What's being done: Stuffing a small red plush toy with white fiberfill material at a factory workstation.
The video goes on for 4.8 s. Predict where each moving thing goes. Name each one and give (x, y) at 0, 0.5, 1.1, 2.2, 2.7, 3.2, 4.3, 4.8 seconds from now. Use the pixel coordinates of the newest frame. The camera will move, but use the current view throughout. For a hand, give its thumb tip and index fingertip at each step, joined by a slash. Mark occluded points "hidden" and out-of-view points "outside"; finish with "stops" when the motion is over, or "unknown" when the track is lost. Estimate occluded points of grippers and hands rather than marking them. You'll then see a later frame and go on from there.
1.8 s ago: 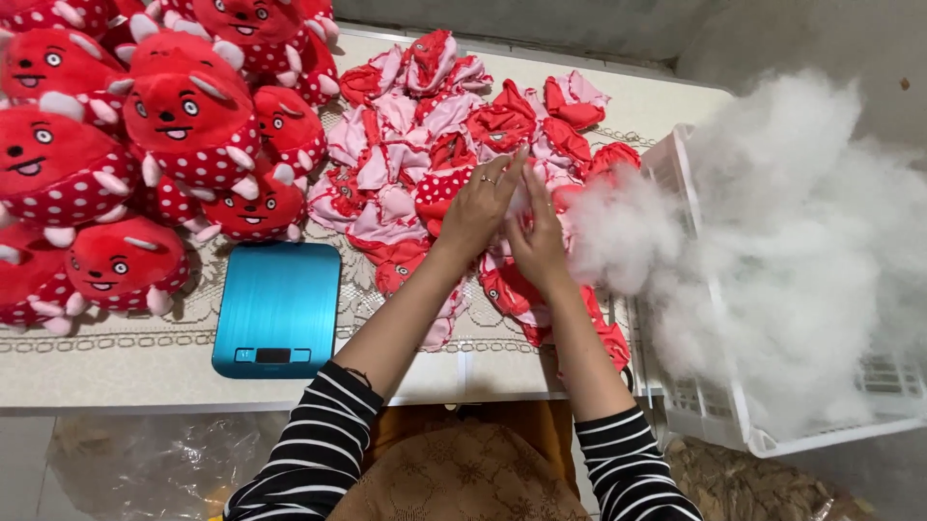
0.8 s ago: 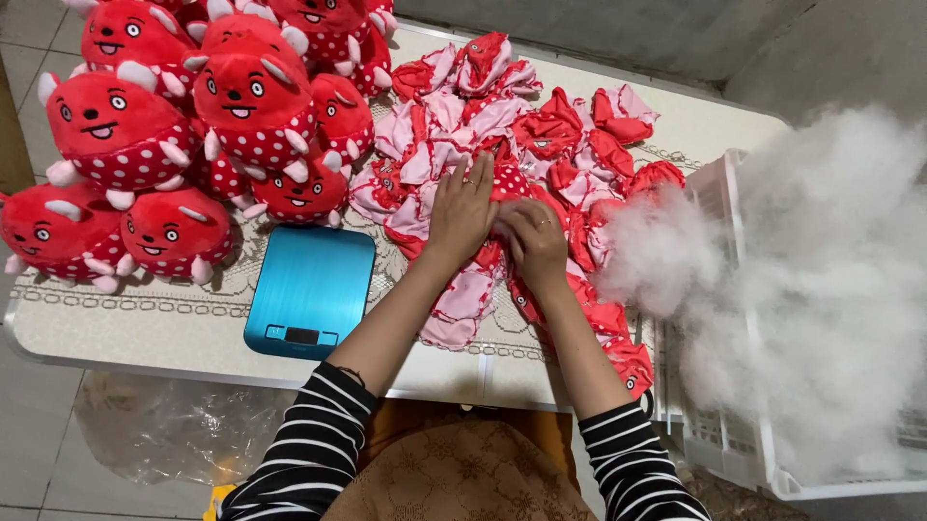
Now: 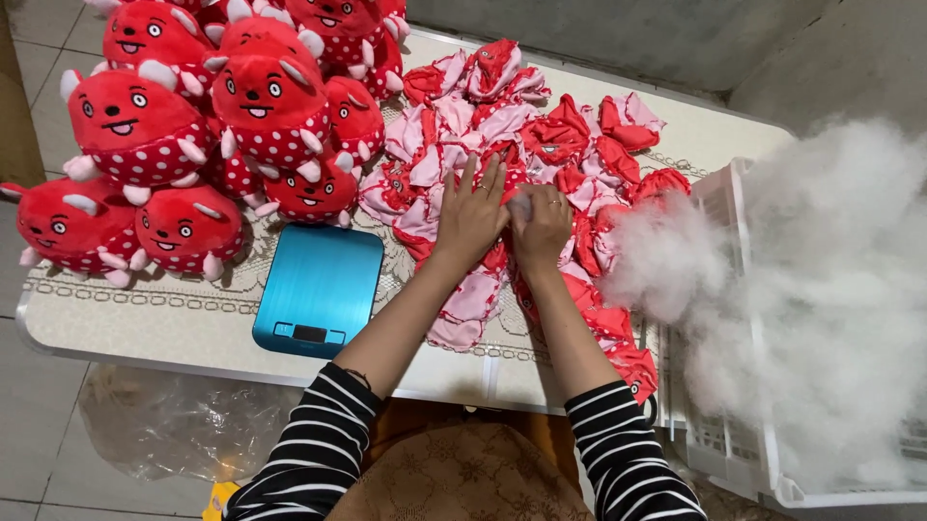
left hand: (500, 205)/(504, 166) (504, 211)/(507, 168) (499, 205)/(498, 163) (497, 210)/(505, 180) (477, 216)/(496, 176) (492, 220)/(505, 199) stops
right hand: (509, 197)/(522, 194) (523, 199)/(528, 188) (511, 197)/(516, 175) (499, 183)/(506, 179) (510, 223)/(497, 190) (506, 197)/(499, 178) (515, 209)/(512, 194) (513, 189)/(513, 178)

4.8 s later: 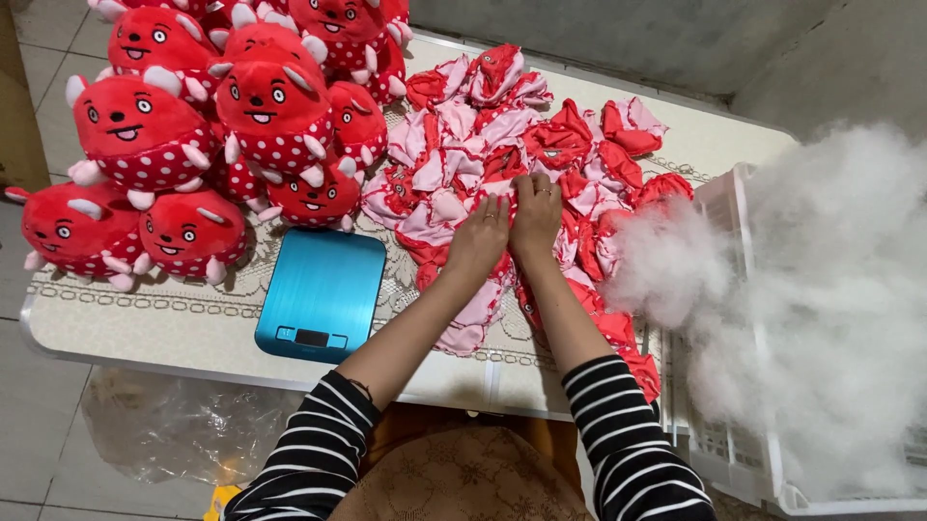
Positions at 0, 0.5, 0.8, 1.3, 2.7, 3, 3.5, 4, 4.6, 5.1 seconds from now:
left hand: (497, 221)/(509, 199) (489, 211)/(505, 188) (501, 225)/(511, 202) (494, 219)/(507, 194) (499, 220)/(503, 205) (515, 229)/(509, 233) (503, 220)/(503, 226) (504, 215)/(501, 223) (502, 219)/(501, 219) (585, 237)/(612, 203)
right hand: (515, 195)/(516, 184) (507, 232)/(502, 211) (510, 228)/(508, 213) (507, 229)/(506, 216) (526, 223)/(520, 220) (526, 224)/(524, 231) (527, 223)/(517, 202) (516, 221)/(510, 199) (524, 220)/(513, 208) (594, 235)/(593, 219)

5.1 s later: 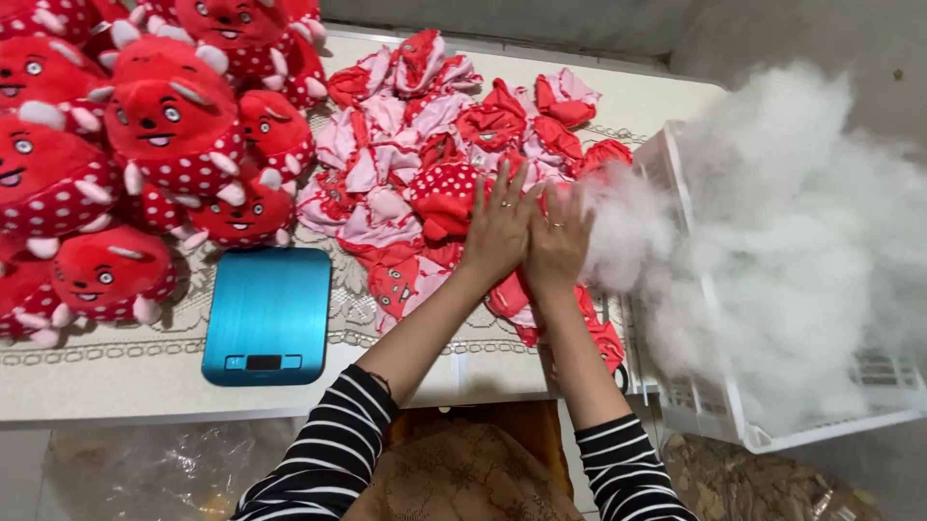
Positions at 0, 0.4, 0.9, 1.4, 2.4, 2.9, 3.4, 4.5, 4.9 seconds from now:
small white fiberfill tuft: hidden hidden (555, 232) (558, 226) (482, 194) (461, 209) (484, 202) (465, 204) (465, 213)
left hand: (523, 218)/(543, 179) (575, 215)/(599, 190) (553, 210)/(557, 195) (539, 209)/(538, 212) (466, 218)/(457, 153) (444, 208)/(436, 162) (445, 218)/(442, 172) (449, 207)/(441, 166) (448, 202)/(438, 162)
right hand: (533, 213)/(529, 198) (569, 237)/(581, 217) (558, 242)/(562, 216) (576, 222)/(575, 215) (501, 213)/(486, 185) (463, 230)/(465, 215) (483, 213)/(482, 204) (459, 209)/(472, 192) (447, 208)/(457, 196)

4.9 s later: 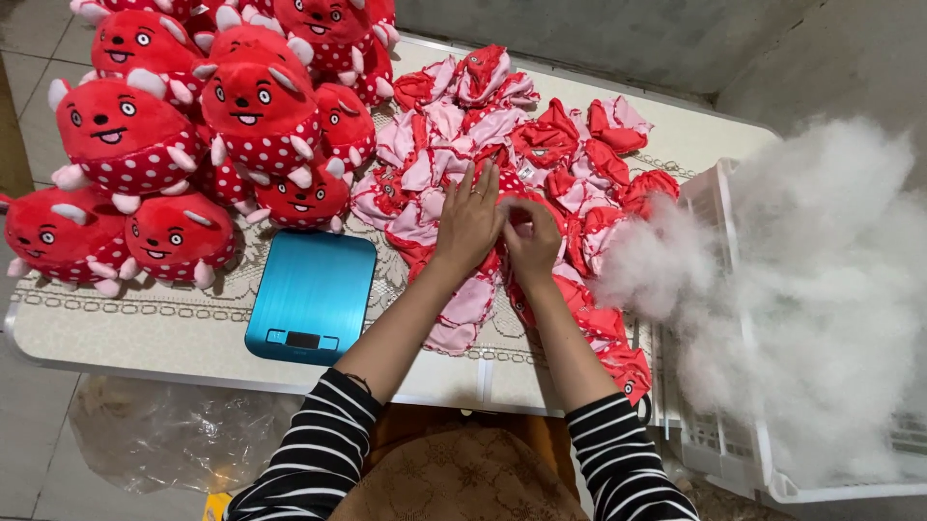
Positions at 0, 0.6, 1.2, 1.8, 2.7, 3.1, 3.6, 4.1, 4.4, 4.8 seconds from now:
left hand: (501, 206)/(498, 167) (500, 216)/(507, 176) (493, 203)/(512, 176) (499, 202)/(509, 172) (489, 206)/(501, 180) (501, 224)/(514, 208) (495, 206)/(509, 180) (503, 209)/(526, 182) (494, 200)/(511, 171) (507, 224)/(523, 201)
right hand: (501, 212)/(512, 202) (507, 203)/(512, 191) (515, 192)/(514, 179) (506, 214)/(507, 204) (514, 208)/(515, 206) (512, 192)/(511, 179) (504, 209)/(511, 200) (506, 200)/(512, 181) (502, 203)/(520, 170) (515, 194)/(518, 174)

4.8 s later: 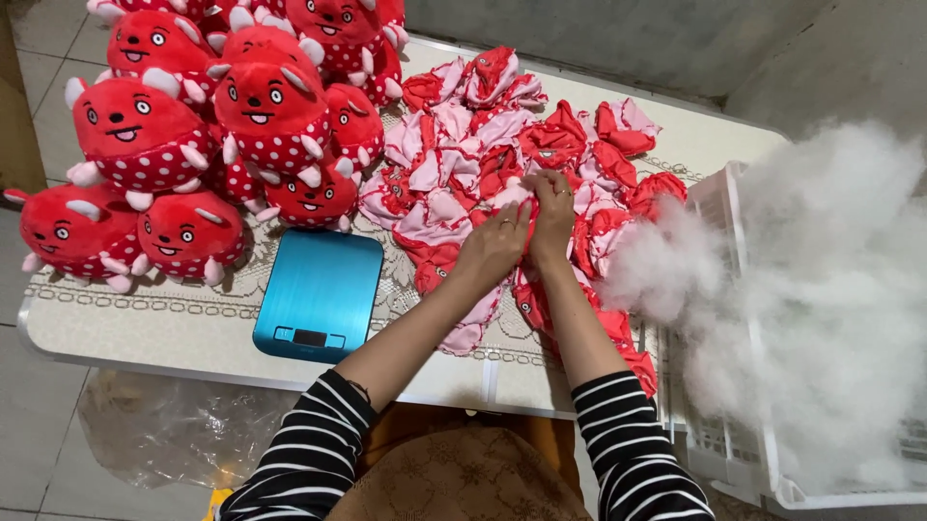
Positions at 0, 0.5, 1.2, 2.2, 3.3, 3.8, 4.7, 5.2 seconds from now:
left hand: (514, 227)/(531, 204) (503, 200)/(510, 170) (483, 206)/(502, 168) (508, 238)/(518, 204) (495, 213)/(508, 193) (485, 230)/(496, 209) (606, 240)/(625, 212) (609, 240)/(620, 231)
right hand: (522, 198)/(526, 177) (505, 203)/(525, 167) (502, 202)/(505, 188) (517, 201)/(522, 170) (511, 230)/(509, 209) (524, 225)/(510, 213) (615, 246)/(667, 210) (607, 253)/(637, 237)

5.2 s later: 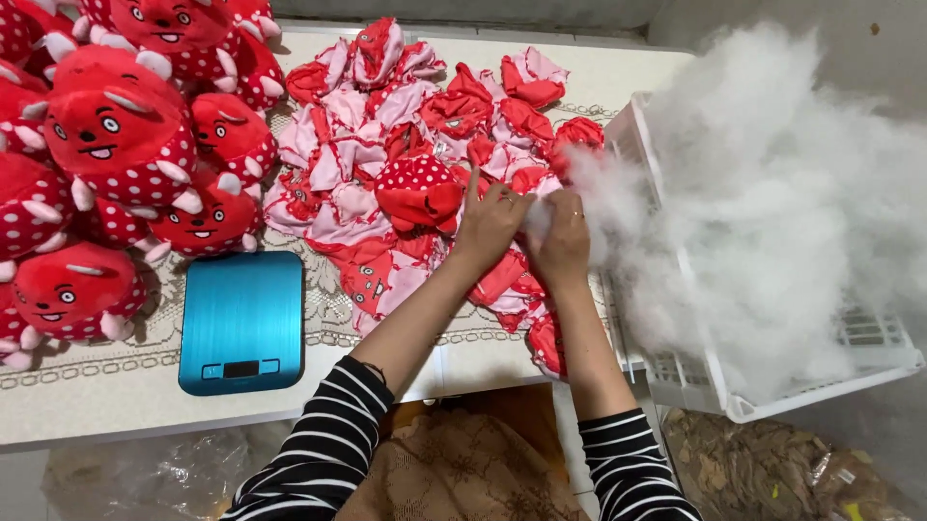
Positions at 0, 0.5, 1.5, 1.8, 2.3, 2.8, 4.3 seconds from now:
small white fiberfill tuft: (537, 217) (532, 221) (468, 193) (446, 188) (412, 207) (414, 220) hidden
left hand: (522, 205)/(531, 194) (522, 203)/(527, 191) (459, 189)/(454, 182) (420, 212)/(397, 163) (406, 223)/(396, 170) (402, 208)/(392, 166) (440, 227)/(441, 200)
right hand: (525, 219)/(548, 197) (544, 206)/(540, 202) (456, 201)/(463, 148) (452, 196)/(450, 167) (420, 214)/(407, 212) (423, 221)/(418, 207) (433, 186)/(425, 163)

